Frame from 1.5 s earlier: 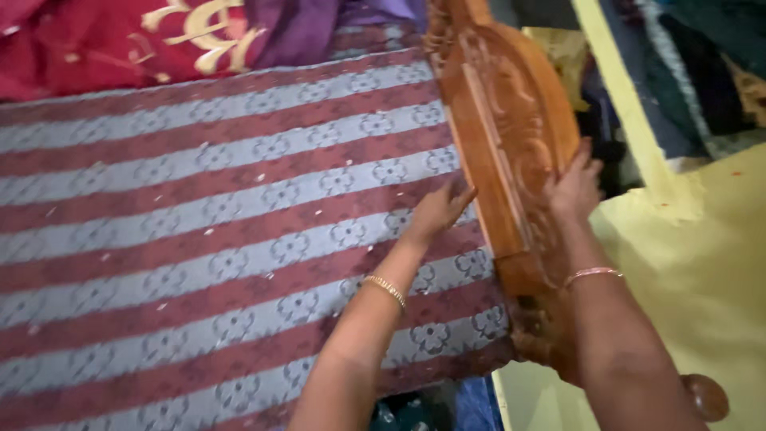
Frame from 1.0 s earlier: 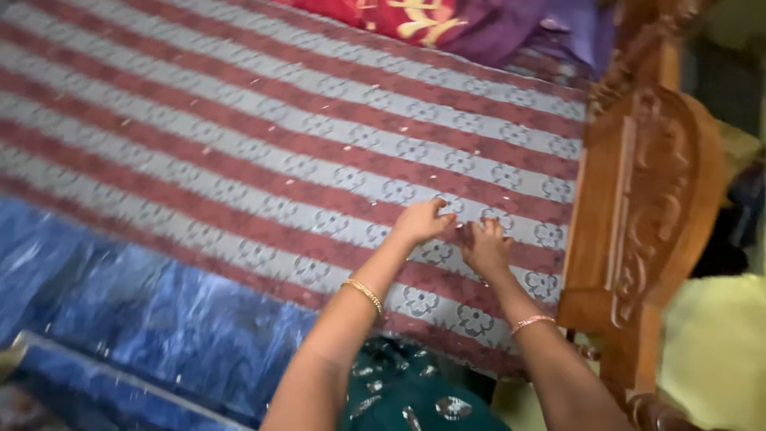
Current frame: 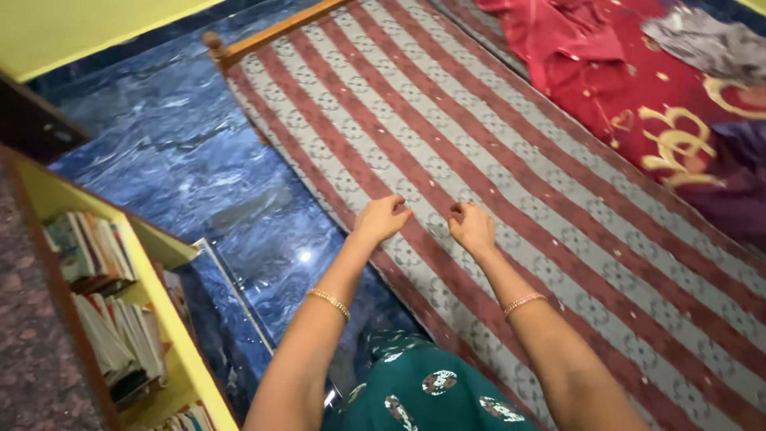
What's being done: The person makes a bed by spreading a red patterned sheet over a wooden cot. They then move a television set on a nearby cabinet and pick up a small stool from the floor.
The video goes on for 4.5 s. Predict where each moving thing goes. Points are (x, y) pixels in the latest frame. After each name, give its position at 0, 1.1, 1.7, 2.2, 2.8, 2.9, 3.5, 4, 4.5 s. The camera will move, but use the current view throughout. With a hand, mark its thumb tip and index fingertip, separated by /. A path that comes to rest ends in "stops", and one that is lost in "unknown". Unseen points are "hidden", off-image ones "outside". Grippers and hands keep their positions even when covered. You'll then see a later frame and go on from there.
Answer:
left hand: (410, 212)/(402, 200) (190, 79)/(186, 76) (150, 38)/(149, 38) outside outside outside outside outside outside
right hand: (453, 218)/(454, 209) (259, 72)/(264, 72) (236, 50)/(240, 50) (253, 15)/(257, 17) (235, 11)/(241, 15) (229, 11)/(234, 17) outside outside outside

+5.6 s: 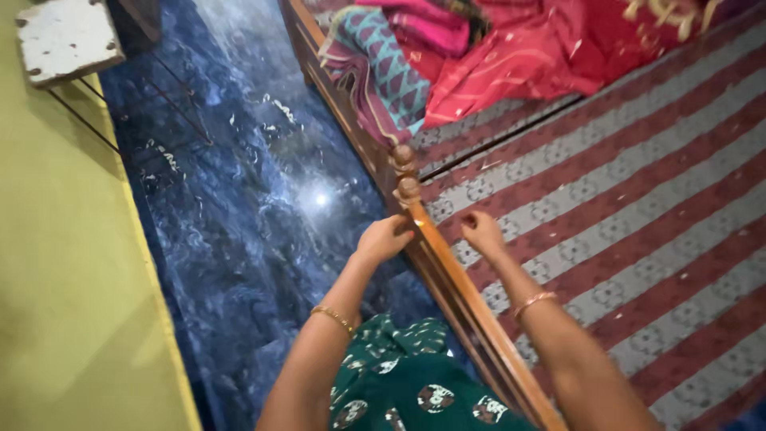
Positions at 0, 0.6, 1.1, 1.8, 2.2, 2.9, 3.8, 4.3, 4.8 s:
wooden cot with striped mattress: (527, 66) (527, 66) (444, 88) (460, 101) (467, 93) (496, 21) (506, 48) stops
left hand: (413, 235)/(407, 221) (402, 194)/(386, 163) (420, 155)/(413, 140) (420, 153)/(417, 147) (419, 154)/(416, 147) (428, 164)/(418, 148) (370, 198)/(360, 189) (287, 156)/(282, 144) (267, 102)/(263, 91)
right hand: (463, 226)/(465, 220) (397, 171)/(407, 150) (398, 169)/(400, 154) (394, 171)/(395, 152) (392, 174)/(392, 155) (402, 183)/(403, 158) (467, 215)/(469, 210) (380, 174)/(385, 169) (370, 135)/(374, 132)

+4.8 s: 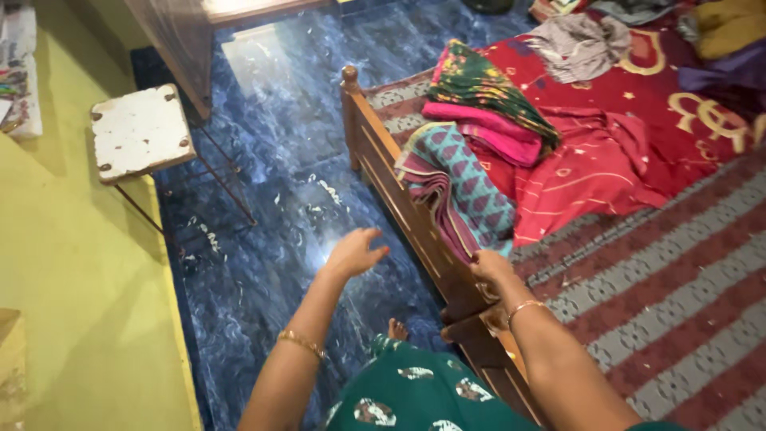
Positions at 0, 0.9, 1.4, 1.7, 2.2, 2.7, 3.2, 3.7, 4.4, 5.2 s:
wooden cot with striped mattress: (580, 138) (580, 138) (580, 138) (580, 138) (580, 138) (502, 30) (510, 63) (525, 50) (524, 133) (524, 133)
left hand: (388, 250)/(379, 232) (270, 103)/(268, 89) (290, 48)/(290, 33) (297, 9)/outside (332, 19)/(339, 10) (359, 58)/(364, 57) (366, 77)/(367, 77) (367, 77)/(366, 79) (338, 58)/(344, 56) (405, 96)/(415, 100)
right hand: (472, 266)/(472, 259) (320, 118)/(322, 119) (340, 80)/(342, 81) (345, 47)/(345, 49) (367, 56)/(369, 60) (340, 77)/(350, 72) (345, 94)/(354, 91) (343, 83)/(351, 77) (373, 122)/(380, 131) (410, 183)/(411, 187)

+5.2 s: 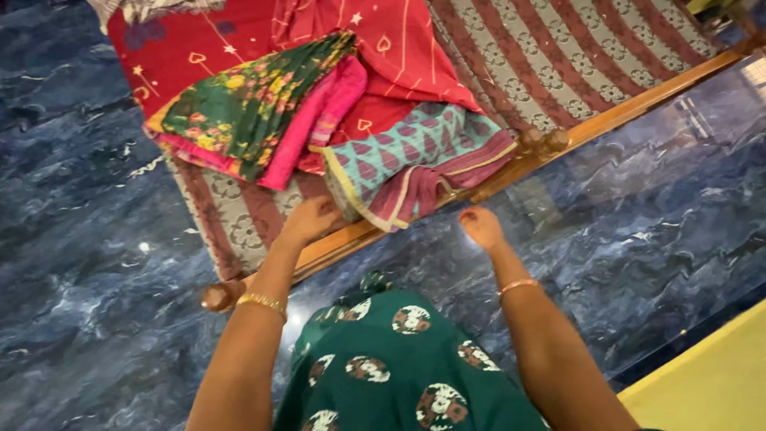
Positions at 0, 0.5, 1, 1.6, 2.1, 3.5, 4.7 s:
red patterned bedsheet: (311, 42) (311, 42) (315, 21) (339, 16) outside outside outside
left hand: (339, 212)/(329, 199) (401, 158)/(391, 149) (395, 125)/(385, 124) (424, 77)/(413, 86) (459, 32)/(441, 22) outside outside
right hand: (460, 216)/(458, 215) (464, 143)/(463, 140) (417, 96)/(419, 91) (469, 92)/(467, 98) (527, 95)/(521, 96) outside outside

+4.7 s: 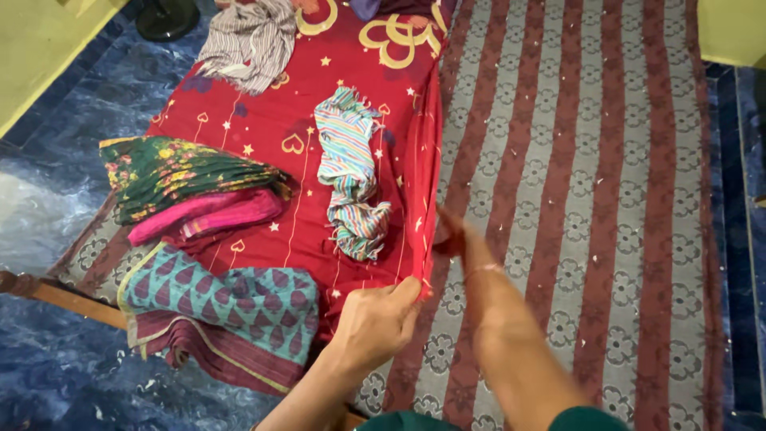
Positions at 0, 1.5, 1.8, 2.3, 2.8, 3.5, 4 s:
red patterned bedsheet: (311, 150) (421, 325) (410, 329) (487, 360) (583, 414) outside outside
left hand: (417, 304)/(410, 298) outside outside outside outside outside outside
right hand: (452, 194)/(435, 201) outside outside outside outside outside outside

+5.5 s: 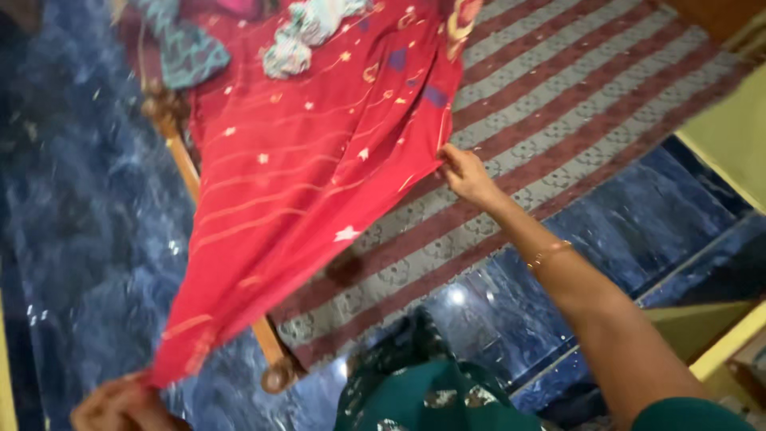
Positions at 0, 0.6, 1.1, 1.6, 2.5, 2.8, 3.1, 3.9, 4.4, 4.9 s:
red patterned bedsheet: (323, 138) (381, 164) (415, 128) (426, 39) (470, 53) (483, 71) (456, 96) (401, 122) (401, 122) (461, 67)
left hand: (142, 380)/(145, 385) (399, 317)/(372, 276) (486, 218)/(482, 210) (463, 167)/(463, 143) (395, 267)/(385, 250) (395, 294)/(384, 281) (437, 249)/(406, 239) (636, 94)/(619, 88) (609, 51)/(596, 47) (584, 38)/(566, 27)
right hand: (444, 169)/(439, 160) (461, 281)/(458, 273) (496, 217)/(492, 185) (504, 97)/(496, 85) (608, 44)/(594, 35) (659, 83)/(655, 82) (667, 148)/(660, 144) (689, 110)/(686, 110) (638, 65)/(635, 68) (587, 61)/(584, 62)

